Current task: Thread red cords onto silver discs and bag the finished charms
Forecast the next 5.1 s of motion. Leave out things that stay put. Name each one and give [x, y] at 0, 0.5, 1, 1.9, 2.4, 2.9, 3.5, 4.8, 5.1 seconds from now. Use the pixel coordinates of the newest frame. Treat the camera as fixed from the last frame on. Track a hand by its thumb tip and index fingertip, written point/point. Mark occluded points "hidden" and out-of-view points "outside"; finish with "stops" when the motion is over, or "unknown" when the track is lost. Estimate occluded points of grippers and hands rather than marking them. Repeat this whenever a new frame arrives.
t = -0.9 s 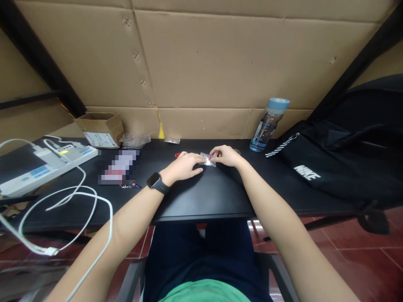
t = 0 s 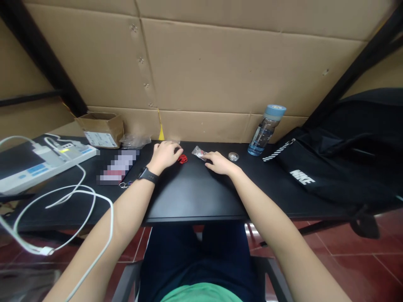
small clear plastic bag with charm: [200, 154] [187, 143] [179, 141] stops
silver disc: [234, 156] [234, 156] [234, 156] [234, 156] [233, 155] [232, 155] [232, 154] [219, 154] [219, 154]
left hand: [182, 149]/[181, 151] [168, 145]/[165, 141] [171, 147]/[169, 141] [183, 150]/[188, 147] [187, 151]/[190, 149] [187, 151]/[191, 149] [177, 152]/[182, 151] [180, 157]/[182, 154] [178, 159]/[183, 155]
right hand: [205, 164]/[199, 157] [197, 152]/[191, 148] [191, 148]/[183, 142] [232, 160]/[229, 152] [231, 160]/[229, 153] [234, 160]/[231, 153] [234, 159]/[231, 152] [218, 159]/[212, 153] [218, 158]/[212, 152]

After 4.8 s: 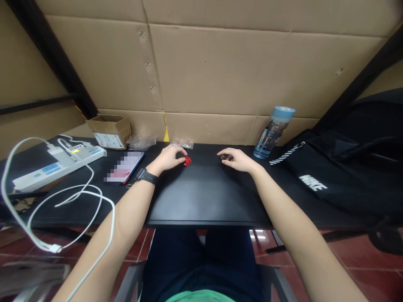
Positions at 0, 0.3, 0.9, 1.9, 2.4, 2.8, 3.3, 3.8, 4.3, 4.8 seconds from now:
silver disc: [224, 157] [224, 157] [224, 158] [224, 159] [224, 159] [224, 158] [224, 158] [214, 156] [210, 158] [208, 159]
red cord: hidden hidden hidden hidden hidden [199, 170] [199, 170] [204, 158] [206, 159] [207, 159]
left hand: [185, 159]/[187, 156] [183, 161]/[188, 157] [184, 157]/[185, 157] [184, 158]/[184, 159] [191, 156]/[191, 156] [194, 163]/[199, 163] [198, 168]/[197, 169] [203, 160]/[203, 157] stops
right hand: [223, 162]/[217, 156] [223, 162]/[217, 155] [223, 163]/[217, 156] [222, 164]/[217, 157] [222, 164]/[217, 157] [223, 164]/[217, 157] [223, 165]/[217, 157] [213, 163]/[212, 151] [212, 167]/[209, 153] [210, 169]/[208, 154]

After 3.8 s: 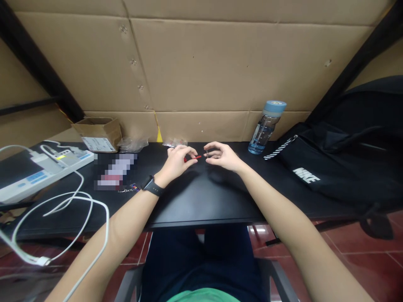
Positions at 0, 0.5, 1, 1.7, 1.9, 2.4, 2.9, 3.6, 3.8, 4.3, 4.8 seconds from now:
silver disc: [207, 154] [204, 156] [202, 157] [202, 157] [202, 156] [201, 155] [198, 154] [197, 155] [197, 154] [194, 151] [197, 156]
left hand: [196, 159]/[196, 156] [197, 158]/[198, 157] [198, 157]/[198, 157] [199, 159]/[199, 158] [200, 157]/[200, 156] [200, 156]/[200, 156] [197, 153]/[197, 154] [196, 154]/[196, 156] [192, 149]/[195, 149] [196, 158]/[195, 144] [198, 163]/[203, 152]
right hand: [206, 161]/[205, 149] [205, 166]/[202, 151] [203, 167]/[201, 152] [203, 166]/[202, 152] [203, 165]/[202, 151] [202, 163]/[202, 150] [197, 162]/[201, 148] [196, 162]/[196, 148] [197, 163]/[196, 148] [202, 157]/[199, 149] [201, 156]/[200, 156]

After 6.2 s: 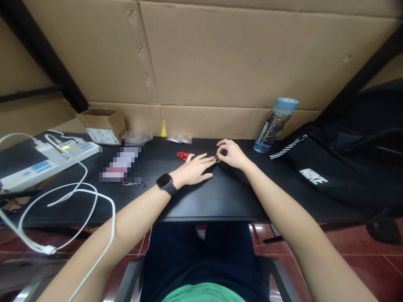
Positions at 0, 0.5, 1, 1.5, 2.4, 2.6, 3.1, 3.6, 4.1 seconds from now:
silver disc: [215, 160] [222, 150] [222, 151] [222, 151] [222, 151] [222, 151] [222, 151] hidden hidden
silver disc: hidden hidden [237, 154] [238, 153] [235, 146] [231, 147] [216, 153] [211, 154] [209, 156]
red cord: [217, 156] [224, 146] [224, 149] [224, 149] [224, 149] [224, 149] hidden hidden hidden
red cord: hidden hidden hidden hidden [187, 156] [187, 156] [195, 150] [201, 156] [203, 155]
left hand: [212, 175]/[218, 163] [207, 168]/[211, 161] [199, 158]/[201, 155] [183, 153]/[184, 153] [187, 155]/[188, 156] [187, 155]/[187, 157] [192, 153]/[194, 152] [202, 155]/[202, 155] [204, 157]/[200, 156]
right hand: [218, 155]/[218, 157] [229, 143]/[226, 141] [238, 158]/[234, 150] [239, 158]/[236, 150] [233, 153]/[229, 143] [232, 154]/[228, 143] [217, 161]/[213, 148] [212, 162]/[208, 149] [211, 164]/[207, 150]

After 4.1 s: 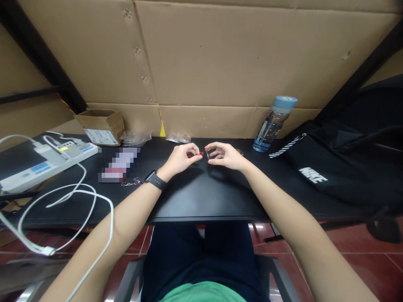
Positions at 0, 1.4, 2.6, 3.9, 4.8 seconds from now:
right hand: [209, 163]/[205, 149] [208, 162]/[206, 145] [207, 163]/[205, 145] [202, 160]/[206, 144] [200, 163]/[203, 147]

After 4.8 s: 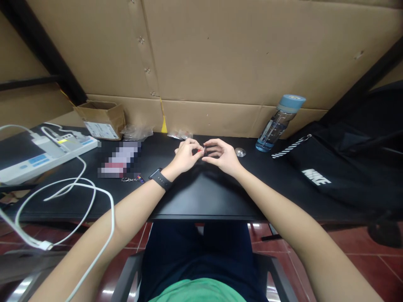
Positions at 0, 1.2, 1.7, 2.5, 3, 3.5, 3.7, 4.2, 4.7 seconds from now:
silver disc: [204, 151] [204, 151] [205, 152] [206, 149] [208, 153] [205, 159] [208, 159] [213, 164] [213, 159]
red cord: [201, 150] [200, 150] [202, 150] [203, 149] [204, 153] [209, 156] [211, 157] [213, 160] [212, 155]
left hand: [203, 152]/[204, 153] [202, 151]/[203, 153] [205, 151]/[204, 152] [207, 158]/[207, 143] [208, 160]/[209, 147] [209, 166]/[208, 157] [210, 166]/[213, 160] [210, 176]/[218, 166] [210, 173]/[217, 159]
right hand: [203, 161]/[206, 145] [202, 160]/[206, 144] [207, 148]/[209, 142] [208, 148]/[208, 150] [209, 153]/[208, 154] [212, 153]/[211, 156] [214, 153]/[214, 156] [219, 150]/[218, 152] [228, 148]/[222, 148]

